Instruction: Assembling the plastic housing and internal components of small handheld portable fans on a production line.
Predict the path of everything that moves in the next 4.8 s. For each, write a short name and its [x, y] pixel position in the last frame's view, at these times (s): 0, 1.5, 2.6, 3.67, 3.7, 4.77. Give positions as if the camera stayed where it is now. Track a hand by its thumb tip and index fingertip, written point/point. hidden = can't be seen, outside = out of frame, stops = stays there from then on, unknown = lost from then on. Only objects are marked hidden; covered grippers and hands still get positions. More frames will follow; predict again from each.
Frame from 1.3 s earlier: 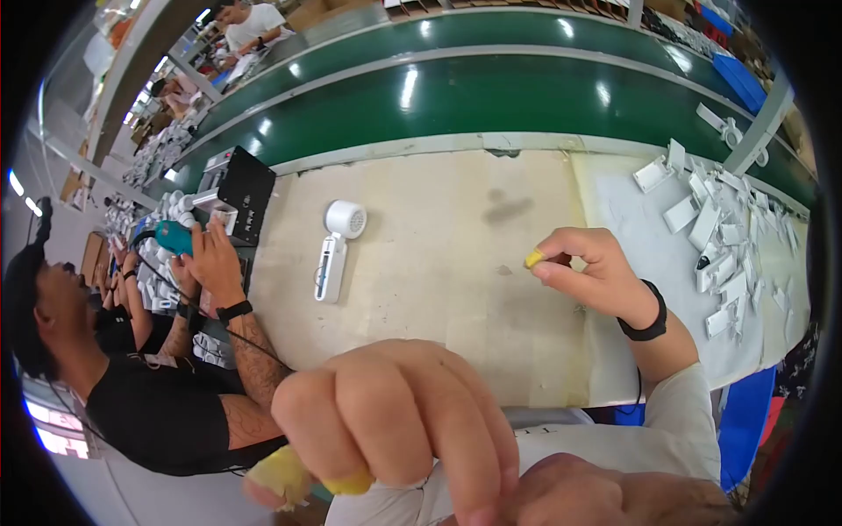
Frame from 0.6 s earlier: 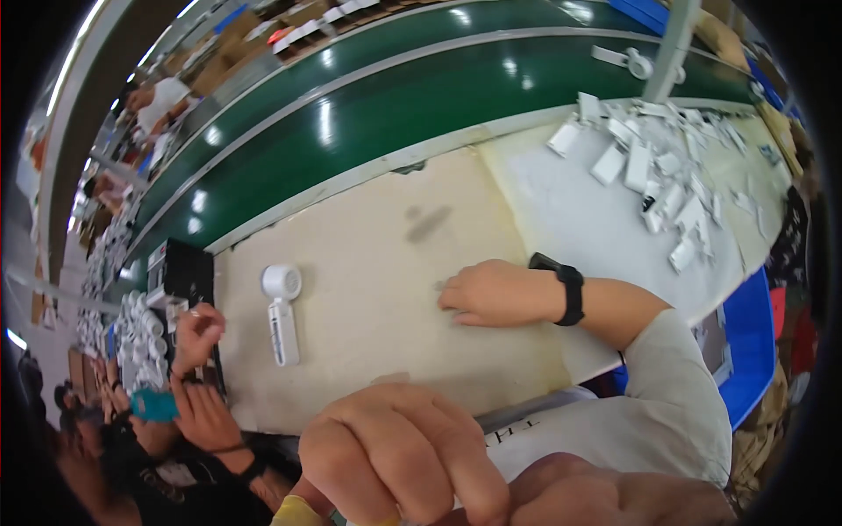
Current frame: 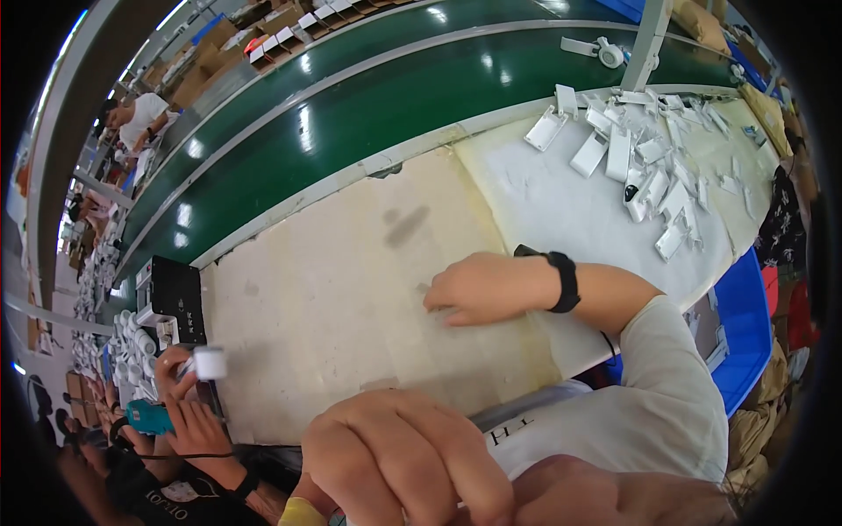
white handheld fan with blue battery: [596, 51] [392, 50] [377, 274] [372, 311] [374, 308] [423, 285]
left hand: outside [408, 189]/[449, 184] [395, 267]/[402, 249] [435, 279]/[419, 267] [433, 280]/[416, 268] [430, 281]/[434, 279]
right hand: [453, 319]/[444, 305] [484, 47]/[443, 3] [457, 232]/[428, 183] [457, 256]/[414, 209] [457, 257]/[411, 218] [419, 264]/[395, 232]

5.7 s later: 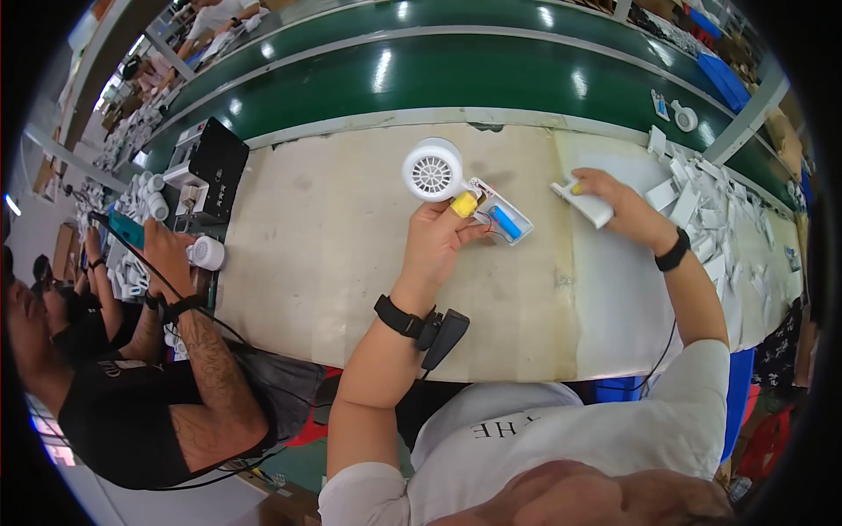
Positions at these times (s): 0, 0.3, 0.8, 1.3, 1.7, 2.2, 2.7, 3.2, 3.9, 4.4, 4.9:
white handheld fan with blue battery: [463, 192] [464, 191] [447, 191] [428, 199] [400, 206] [422, 199] [309, 197] [305, 208] stops
white handheld fan with blue battery: [674, 112] [674, 112] [674, 112] [674, 112] [674, 112] [674, 112] [639, 98] [543, 99] [520, 210] [524, 211] [529, 220]
white plastic handle cover: [584, 203] [576, 196] [491, 206] [469, 209] [455, 218] [463, 241] [370, 235] [305, 232] stops
left hand: [465, 196]/[475, 185] [465, 195]/[476, 184] [448, 193]/[453, 174] [440, 199]/[439, 173] [406, 208]/[407, 175] [427, 200]/[420, 179] [310, 215]/[283, 184] [415, 160]/[445, 152] [491, 198]/[507, 195] [509, 223]/[508, 217] [522, 247]/[507, 229]
right hand: [596, 205]/[582, 180] [586, 203]/[586, 171] [505, 231]/[491, 182] [477, 228]/[467, 182] [485, 240]/[482, 231] [493, 278]/[499, 256] [646, 106]/[656, 88] [570, 128]/[559, 68] [559, 185]/[568, 167] [567, 198]/[567, 171] [568, 228]/[535, 168]

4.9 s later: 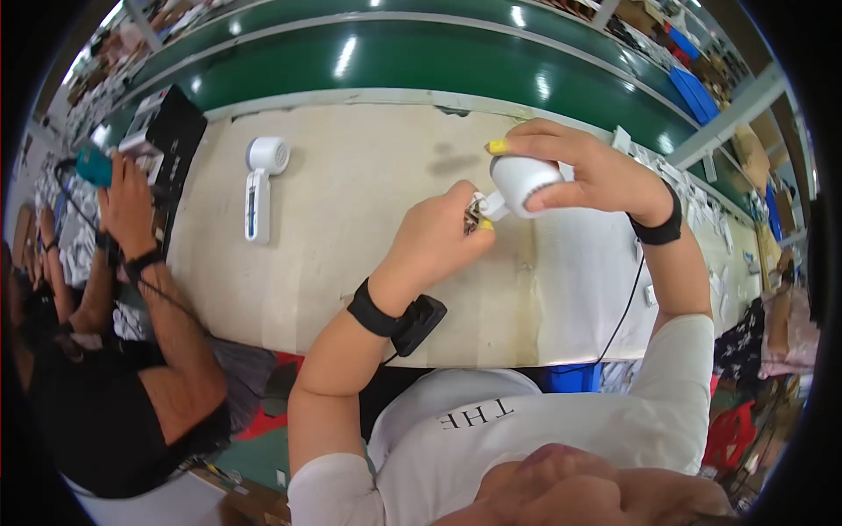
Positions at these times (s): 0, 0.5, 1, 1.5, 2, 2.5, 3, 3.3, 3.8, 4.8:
white handheld fan with blue battery: [501, 197] [538, 220] [454, 163] [427, 161] [423, 173] [435, 158] [434, 157] [421, 166] [403, 161] [365, 149]
white plastic handle cover: [622, 139] [622, 139] [617, 143] [480, 176] [455, 176] [441, 183] [429, 183] [434, 193] [431, 179] [399, 174]
left hand: [483, 233]/[467, 214] [502, 230]/[508, 231] [443, 171]/[459, 168] [421, 166]/[424, 151] [429, 172]/[426, 154] [385, 164]/[387, 133] [364, 158]/[366, 130] [377, 158]/[382, 132] [377, 155]/[390, 139] [369, 143]/[374, 142]
right hand: [533, 213]/[502, 153] [571, 173]/[555, 156] [620, 154]/[607, 130] [483, 194]/[484, 139] [456, 196]/[453, 144] [457, 204]/[463, 196] [441, 216]/[437, 208] [441, 225]/[448, 213] [445, 205]/[445, 181] [459, 203]/[457, 171]

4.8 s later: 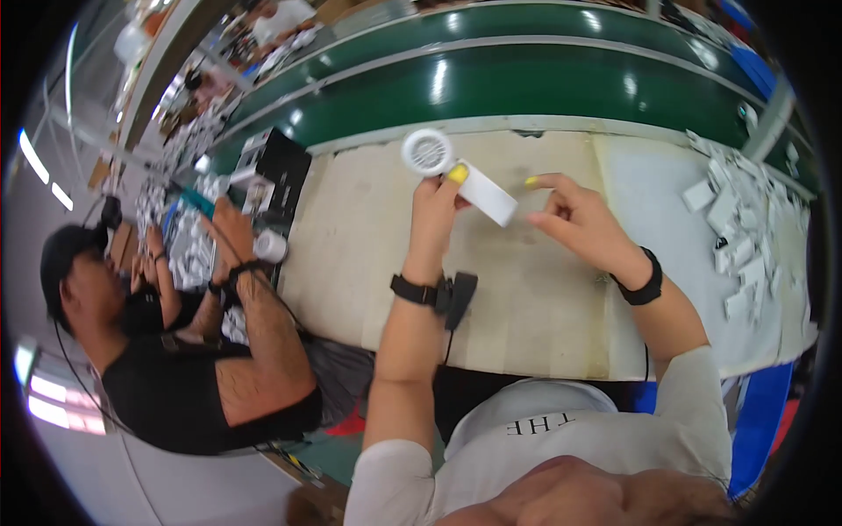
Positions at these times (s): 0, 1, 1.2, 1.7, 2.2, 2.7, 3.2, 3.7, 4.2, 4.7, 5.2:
white handheld fan with blue battery: [455, 175] [369, 196] [369, 196] [369, 196] [369, 196] [369, 196] hidden hidden hidden hidden hidden
white handheld fan with lit display: hidden [748, 114] [743, 111] [726, 110] [587, 154] [543, 203] [565, 209] [565, 215] [571, 217] [569, 217] [558, 221]
white plastic handle cover: [487, 195] [362, 217] [362, 217] [362, 217] [362, 217] [362, 217] hidden hidden hidden hidden hidden
left hand: [459, 169]/[466, 167] [556, 232]/[560, 191] [559, 241]/[563, 197] [563, 246]/[564, 201] [561, 166]/[585, 171] [536, 200]/[561, 193] [573, 234]/[580, 211] [562, 233]/[574, 212] [559, 233]/[569, 211] [558, 235]/[570, 212] [514, 199]/[555, 218]
right hand: [538, 220]/[536, 190] [694, 132]/[695, 125] [726, 121]/[729, 118] [720, 109]/[720, 112] [607, 164]/[591, 161] [563, 245]/[566, 222] [583, 245]/[575, 202] [586, 238]/[571, 209] [584, 237]/[569, 212] [582, 239]/[569, 211] [588, 226]/[587, 190]

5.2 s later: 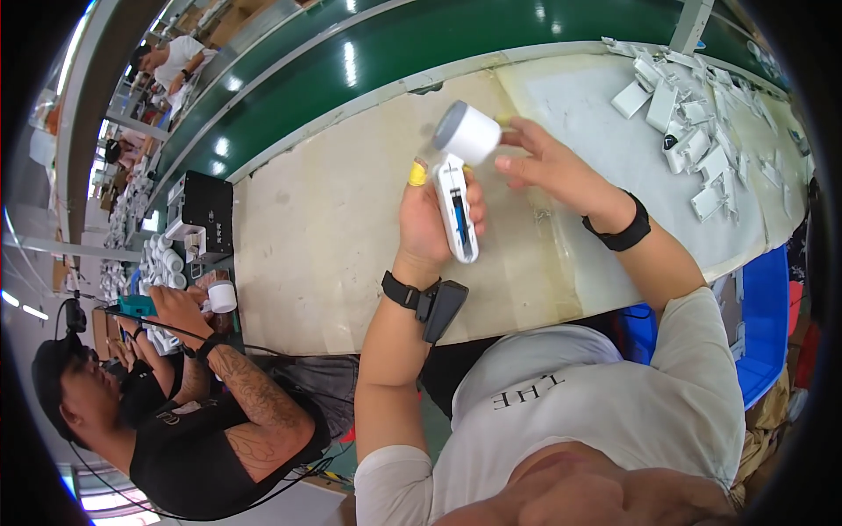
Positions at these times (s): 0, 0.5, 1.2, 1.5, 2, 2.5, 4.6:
white handheld fan with lit display: [458, 175] [492, 173] [267, 213] [266, 221] [269, 227] stops
white handheld fan with blue battery: hidden hidden [671, 16] [671, 16] [672, 25] outside [456, 174]
left hand: [414, 167]/[463, 171] [486, 203]/[472, 175] [268, 225]/[246, 202] [305, 220]/[284, 190] [405, 233]/[389, 203] [459, 174]/[447, 137] [467, 176]/[469, 168]
right hand: [500, 168]/[493, 131] [496, 163]/[499, 126] [556, 146]/[544, 130] [611, 30]/[606, 28] [642, 28]/[653, 33] outside [514, 144]/[502, 116]

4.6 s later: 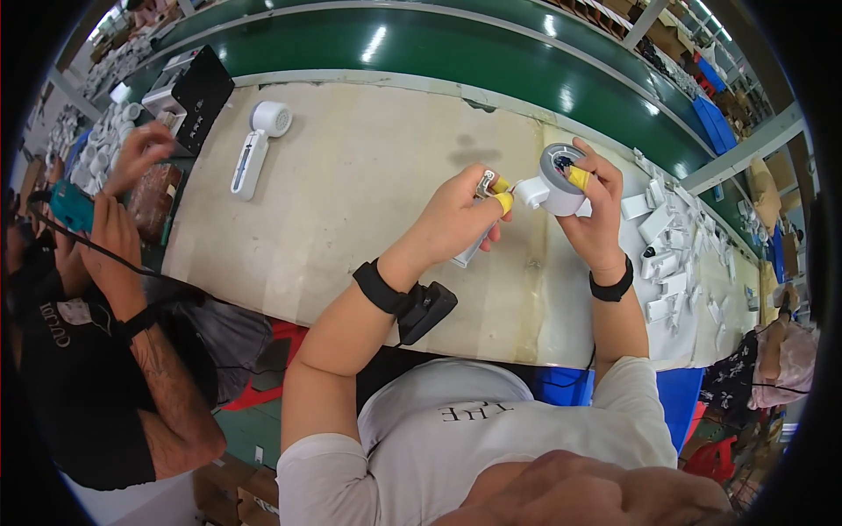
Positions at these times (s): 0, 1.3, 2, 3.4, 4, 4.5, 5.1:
white handheld fan with blue battery: [521, 196] [558, 214] [510, 175] [581, 280] [546, 291] [658, 424] [358, 146]
white plastic handle cover: [635, 206] [635, 206] [535, 219] [544, 265] [501, 264] [494, 363] hidden
left hand: [505, 200]/[504, 194] [517, 235]/[511, 231] [487, 179]/[496, 167] [494, 230]/[501, 203] [466, 244]/[461, 211] [391, 334]/[421, 278] [308, 149]/[298, 126]
right hand: [548, 195]/[566, 170] [552, 215]/[534, 170] [583, 250]/[568, 246] [537, 289]/[567, 248] [500, 277]/[526, 233] [501, 378]/[526, 346] [675, 371]/[669, 364]

